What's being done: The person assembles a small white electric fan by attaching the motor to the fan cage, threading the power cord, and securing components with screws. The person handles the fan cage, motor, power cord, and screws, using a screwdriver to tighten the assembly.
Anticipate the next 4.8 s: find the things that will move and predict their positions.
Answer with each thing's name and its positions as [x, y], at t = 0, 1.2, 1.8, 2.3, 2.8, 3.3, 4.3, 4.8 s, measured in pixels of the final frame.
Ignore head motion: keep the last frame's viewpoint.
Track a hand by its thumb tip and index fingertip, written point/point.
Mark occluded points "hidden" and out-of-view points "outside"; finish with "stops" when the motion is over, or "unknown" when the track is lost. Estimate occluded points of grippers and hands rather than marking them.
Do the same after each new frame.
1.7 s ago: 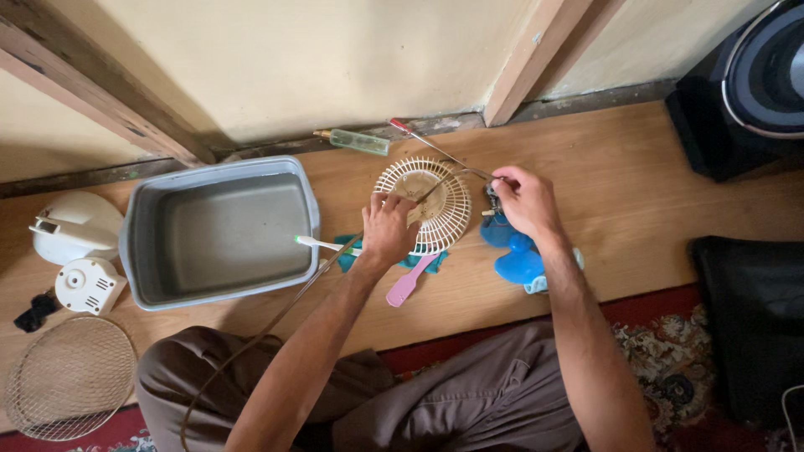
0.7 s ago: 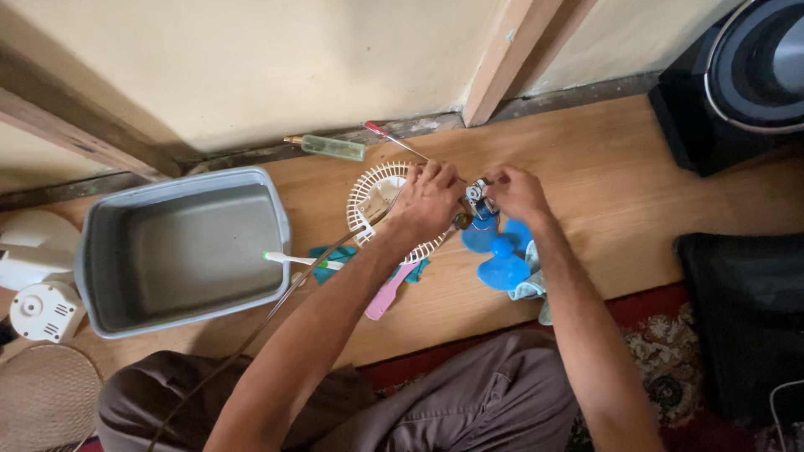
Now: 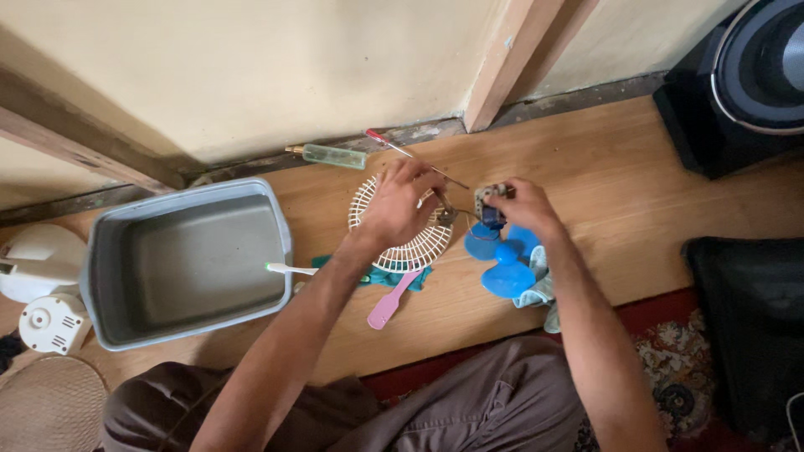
small metal fan motor: [492, 206] [406, 207] [401, 211] [403, 215] [401, 217] [397, 222] [392, 213] [392, 211]
brown power cord: [299, 289] [339, 258] [322, 273] [315, 283] [314, 283] [309, 288] [293, 301] [287, 304]
left hand: [436, 203]/[440, 190] [330, 202]/[335, 212] [325, 209]/[325, 217] [328, 208]/[326, 217] [326, 207]/[326, 214] [328, 208]/[327, 215] [326, 200]/[329, 201] [330, 204]/[330, 207]
right hand: [488, 199]/[495, 194] [416, 188]/[408, 193] [410, 197]/[407, 196] [411, 204]/[411, 200] [408, 205]/[421, 202] [416, 228]/[398, 209] [409, 233]/[383, 201] [413, 228]/[383, 194]

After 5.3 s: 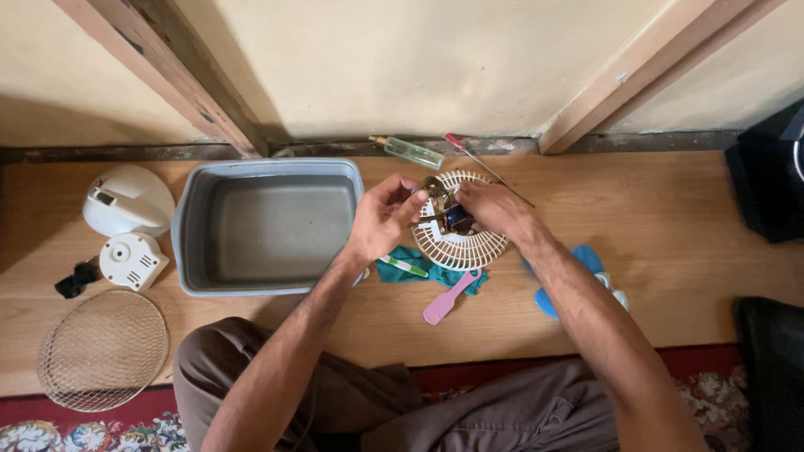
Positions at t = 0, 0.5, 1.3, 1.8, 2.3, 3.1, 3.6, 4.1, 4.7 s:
small metal fan motor: [459, 217] [456, 218] [459, 219] [458, 208] [464, 198] [465, 190] [449, 203] [452, 218] [452, 218]
brown power cord: [422, 220] [423, 219] [428, 214] [446, 192] [452, 212] [336, 274] [397, 222] [291, 319] [291, 319]
white vented motor cover: [132, 261] [132, 261] [132, 261] [132, 261] [132, 261] [132, 261] [132, 261] [132, 261] [120, 240]
left hand: [424, 197]/[422, 197] [426, 197]/[421, 198] [440, 194]/[438, 192] [446, 205]/[445, 194] [435, 230]/[437, 218] [443, 262]/[447, 217] [381, 255]/[383, 229] [179, 247]/[180, 240] [155, 246]/[91, 234]
right hand: [467, 211]/[462, 199] [471, 226]/[454, 200] [475, 202]/[464, 175] [469, 207]/[471, 184] [485, 222]/[481, 203] [504, 218]/[489, 197] [432, 207]/[425, 181] [224, 244]/[227, 238] [147, 252]/[150, 244]

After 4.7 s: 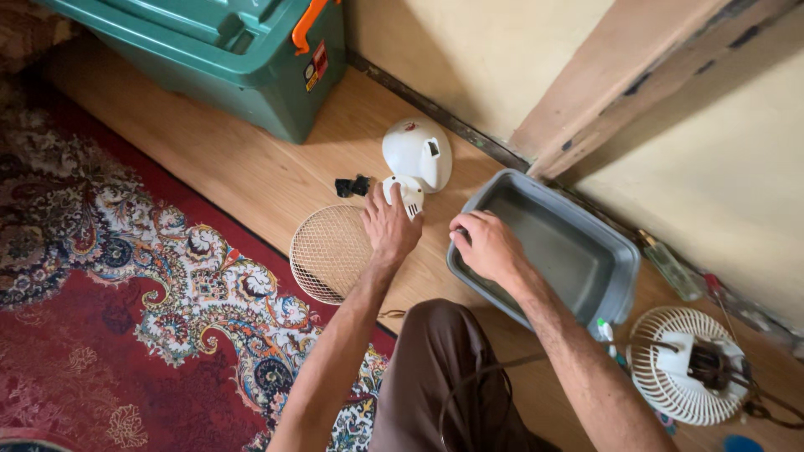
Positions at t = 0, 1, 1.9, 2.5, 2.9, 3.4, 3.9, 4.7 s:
brown power cord: [515, 363] [515, 363] [515, 363] [504, 329] [501, 329] [499, 336] [500, 333] [493, 340]
white vented motor cover: [403, 197] [411, 196] [658, 313] [722, 347] [759, 370] [740, 379] [703, 369] [693, 330]
left hand: [422, 217]/[394, 182] [421, 212]/[403, 181] [651, 310]/[661, 289] [724, 343]/[728, 326] [766, 370]/[763, 349] [740, 365]/[750, 357] [699, 358]/[715, 352] [684, 326]/[694, 313]
right hand: [452, 234]/[455, 229] [474, 222]/[475, 206] outside [738, 383]/[734, 372] [742, 386]/[728, 375] [745, 398]/[750, 369] [714, 379]/[726, 358] [715, 380]/[712, 358]

